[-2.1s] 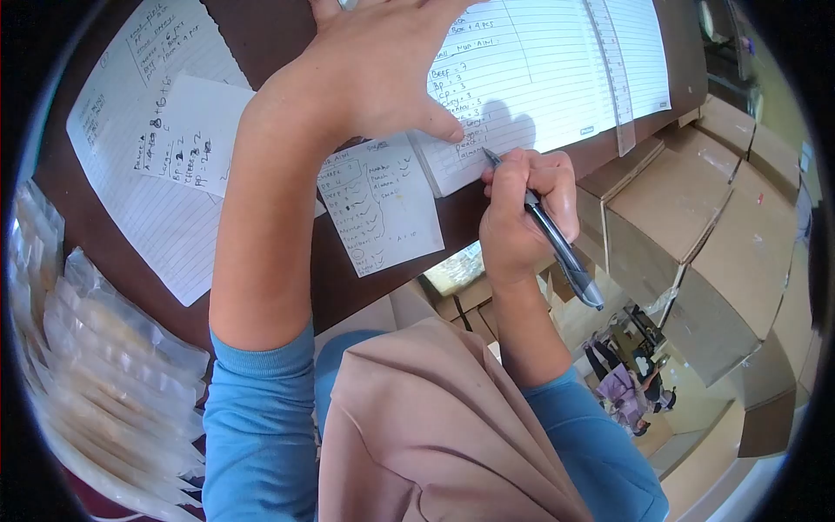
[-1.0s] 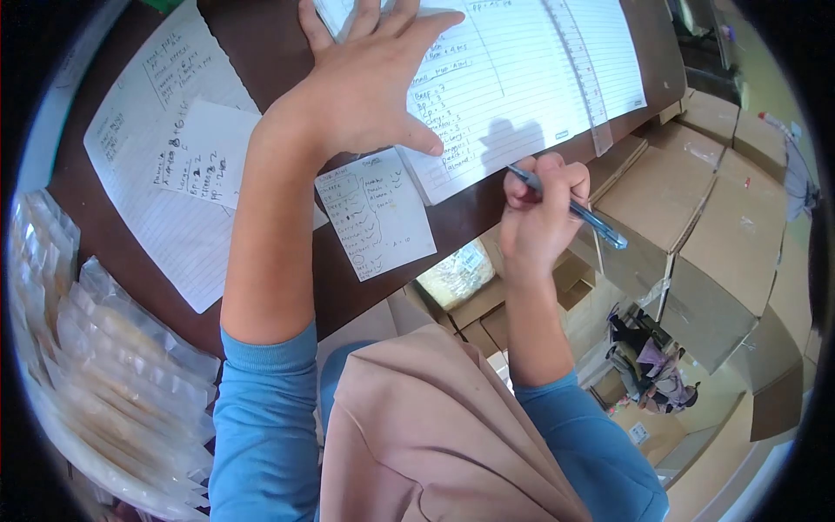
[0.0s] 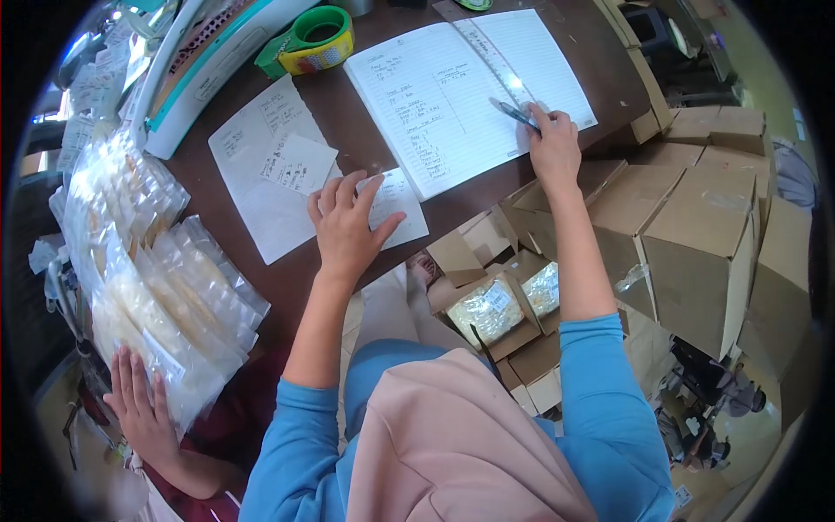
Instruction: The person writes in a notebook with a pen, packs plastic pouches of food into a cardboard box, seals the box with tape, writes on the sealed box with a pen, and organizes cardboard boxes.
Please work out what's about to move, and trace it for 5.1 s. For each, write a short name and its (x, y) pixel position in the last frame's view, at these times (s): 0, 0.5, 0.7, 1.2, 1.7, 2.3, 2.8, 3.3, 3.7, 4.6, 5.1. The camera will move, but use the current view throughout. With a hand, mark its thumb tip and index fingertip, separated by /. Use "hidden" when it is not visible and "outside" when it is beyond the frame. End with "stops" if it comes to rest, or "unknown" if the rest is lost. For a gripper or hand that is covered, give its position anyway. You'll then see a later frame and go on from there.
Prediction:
black and silver pen: (518, 116) (447, 202) (429, 226) (527, 191) (534, 103) (528, 92) stops
brown cardboard box: hidden hidden hidden hidden hidden hidden hidden (361, 199) (361, 199) (337, 184) (351, 195)
left hand: (393, 211)/(378, 183) (400, 237)/(371, 177) (397, 227)/(373, 180) (393, 218)/(388, 186) (367, 201)/(359, 170) (237, 414)/(163, 412) (382, 365)/(374, 361) (380, 388)/(385, 363) (355, 369)/(365, 349) (314, 198)/(318, 205) (329, 217)/(337, 215)
right hand: (531, 130)/(531, 108) (461, 201)/(454, 179) (438, 232)/(437, 211) (500, 190)/(490, 192) (522, 114)/(526, 130) (477, 166)/(479, 156) (410, 379)/(413, 356) (389, 359)/(401, 339) (394, 363)/(404, 347) unknown

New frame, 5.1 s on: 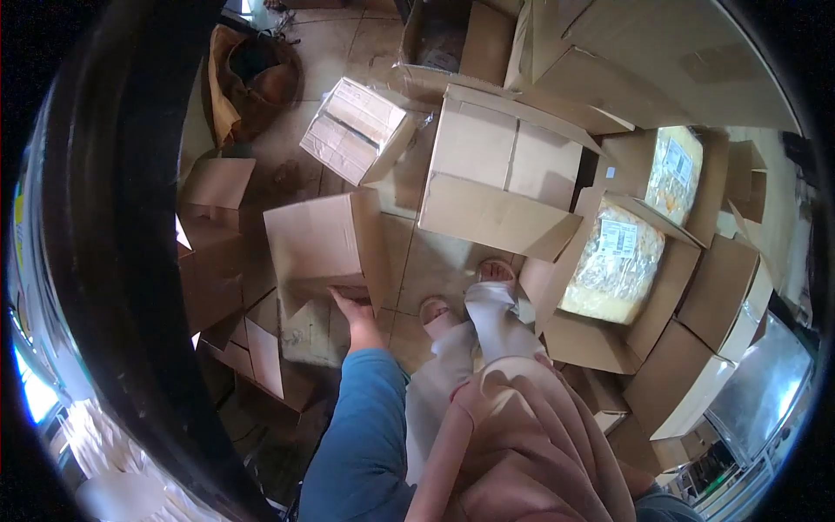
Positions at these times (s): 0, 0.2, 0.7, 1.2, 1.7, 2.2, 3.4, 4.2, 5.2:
brown cardboard box: (326, 248) (328, 254) (377, 484) hidden hidden hidden hidden hidden hidden
left hand: (325, 290)/(339, 276) (322, 300)/(329, 297) (457, 487)/(449, 470) unknown
right hand: (518, 391)/(521, 357) (513, 418)/(519, 377) outside/(528, 435) unknown

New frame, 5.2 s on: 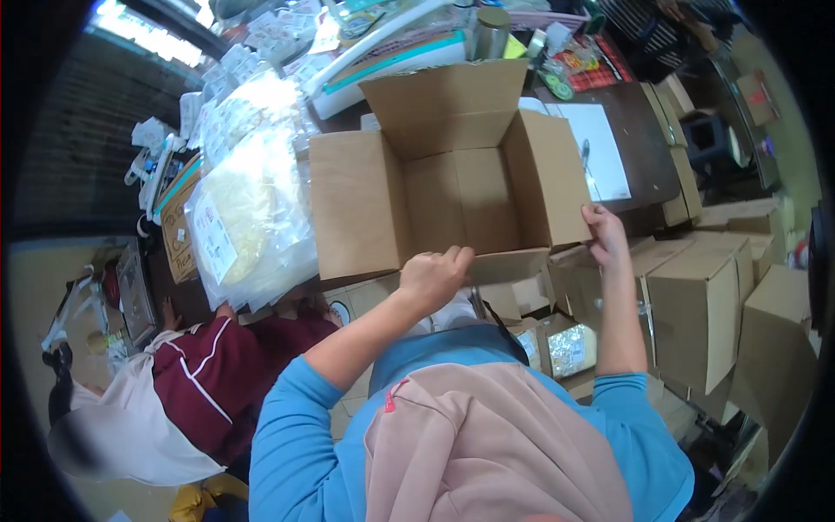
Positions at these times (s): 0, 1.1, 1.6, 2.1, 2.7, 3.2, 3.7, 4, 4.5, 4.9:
labeled plastic pizza pouches: (245, 219) (222, 237) (171, 273) (378, 195) (456, 196) (396, 210) (396, 210) hidden hidden hidden
labeled plastic pizza pouches: hidden hidden (264, 226) (264, 226) (264, 226) (264, 226) (259, 223) (229, 222) (438, 188) (422, 197)
labeled plastic pizza pouches: hidden hidden hidden hidden hidden hidden hidden hidden (253, 237) (238, 246)
left hand: (467, 286)/(465, 256) (295, 347)/(300, 334) (217, 320)/(252, 301) (293, 170)/(313, 149) (326, 244)/(320, 218) (231, 305)/(235, 307) (221, 243)/(231, 243) (199, 254)/(211, 234) (411, 219)/(392, 186) (281, 330)/(291, 321)
right hand: (582, 207)/(581, 200) (270, 232)/(285, 233) (169, 225)/(175, 226) (522, 207)/(532, 213) (488, 180)/(483, 174) (304, 205)/(319, 201) (267, 195)/(296, 191) (246, 196)/(275, 155) (467, 190)/(481, 142) (287, 236)/(297, 209)

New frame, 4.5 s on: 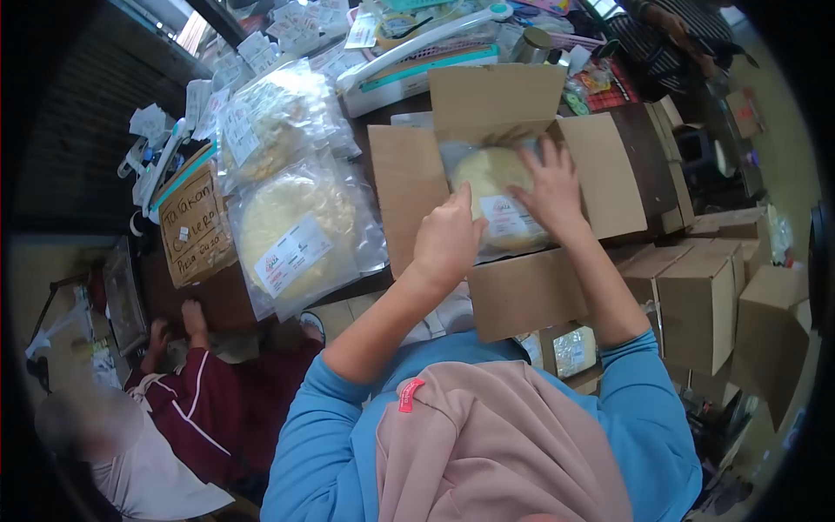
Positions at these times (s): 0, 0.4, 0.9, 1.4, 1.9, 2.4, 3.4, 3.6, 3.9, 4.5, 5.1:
brown cardboard box: (506, 196) (506, 196) (506, 196) (506, 196) (506, 196) (506, 196) (506, 196) (515, 197) (516, 194) (516, 181) (508, 189)
labeled plastic pizza pouches: (304, 235) (280, 246) (281, 238) (502, 188) (497, 194) (497, 194) hidden hidden hidden hidden hidden
labeled plastic pizza pouches: hidden hidden hidden (308, 234) (308, 234) (297, 238) (515, 187) (515, 187) hidden hidden hidden
left hand: (485, 223)/(462, 190) (342, 339)/(348, 329) (246, 260)/(255, 252) (462, 206)/(415, 157) (275, 275)/(259, 267) (262, 265)/(259, 257) (436, 202)/(416, 153) (403, 225)/(402, 188) (527, 201)/(538, 169) (543, 213)/(540, 166) (432, 169)/(429, 178)
right hand: (516, 198)/(529, 154) (345, 235)/(354, 207) (279, 234)/(304, 187) (556, 163)/(559, 148) (355, 207)/(357, 178) (303, 235)/(324, 203) (569, 165)/(579, 136) (650, 182)/(630, 180) (578, 230)/(570, 213) (560, 147)/(580, 97) (510, 166)/(513, 141)

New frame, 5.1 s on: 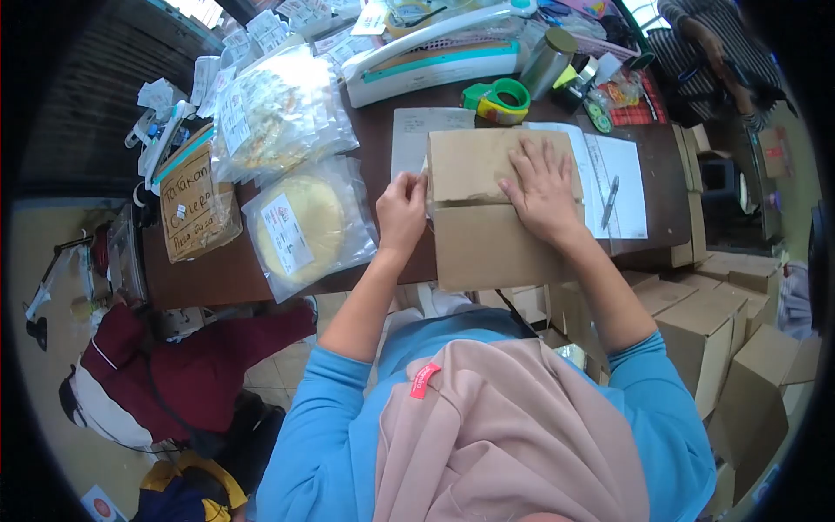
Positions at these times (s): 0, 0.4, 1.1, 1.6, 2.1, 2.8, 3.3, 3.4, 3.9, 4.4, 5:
brown cardboard box: (502, 206) (496, 207) (500, 205) (510, 201) (511, 206) (506, 246) (495, 251) (495, 245) (510, 229) (513, 206) (503, 199)
green and yellow tape dispenser: (500, 102) (500, 102) (500, 102) (502, 97) (488, 35) (588, 193) (587, 216) (581, 196) (576, 167) (608, 149) (558, 202)
scrap of used tape: (425, 163) (406, 347) (358, 307) hidden hidden hidden hidden hidden hidden hidden hidden
left hand: (419, 178)/(416, 186) (384, 338)/(387, 343) (373, 317)/(366, 316) (534, 244)/(511, 175) (525, 243)/(515, 184) (524, 240)/(512, 179) (525, 256)/(500, 204) (525, 253)/(499, 201) (516, 242)/(501, 193) (522, 238)/(516, 192) (507, 184)/(526, 196)
right hand: (505, 183)/(514, 155) (501, 181)/(500, 148) (502, 182)/(504, 151) (523, 115)/(523, 107) (519, 48)/(523, 30) (597, 271)/(662, 241) (604, 288)/(657, 240) (600, 260)/(645, 209) (614, 210)/(624, 148) (643, 199)/(642, 130) (586, 222)/(571, 179)

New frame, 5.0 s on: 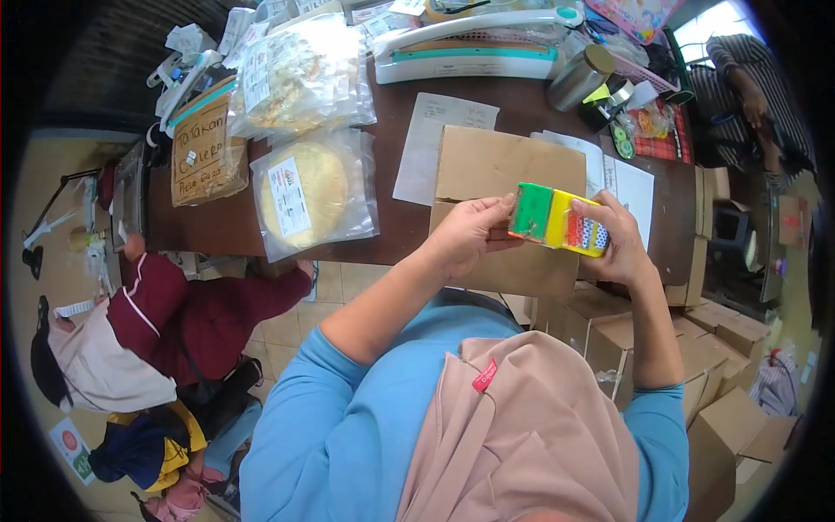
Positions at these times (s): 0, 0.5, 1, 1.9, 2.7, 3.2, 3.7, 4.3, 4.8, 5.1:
black and silver pen: hidden hidden hidden hidden (637, 217) (514, 143) (520, 151) (526, 156) stops
brown cardboard box: (506, 206) (506, 206) (509, 209) (523, 212) (528, 210) (503, 211) (492, 206) (489, 206) hidden hidden
green and yellow tape dispenser: (558, 221) (530, 211) (526, 201) (617, 227) (667, 242) stops
left hand: (510, 194)/(527, 209) (379, 177)/(390, 183) (471, 185)/(423, 155) (586, 257)/(588, 224) (463, 193)/(437, 151) (457, 208)/(437, 180) stops
right hand: (581, 247)/(575, 203) (571, 236)/(548, 184) (574, 229)/(536, 196) (632, 241)/(621, 216) (630, 212)/(630, 220) (464, 114)/(472, 127) (466, 118)/(472, 137) (476, 120)/(479, 139) stops

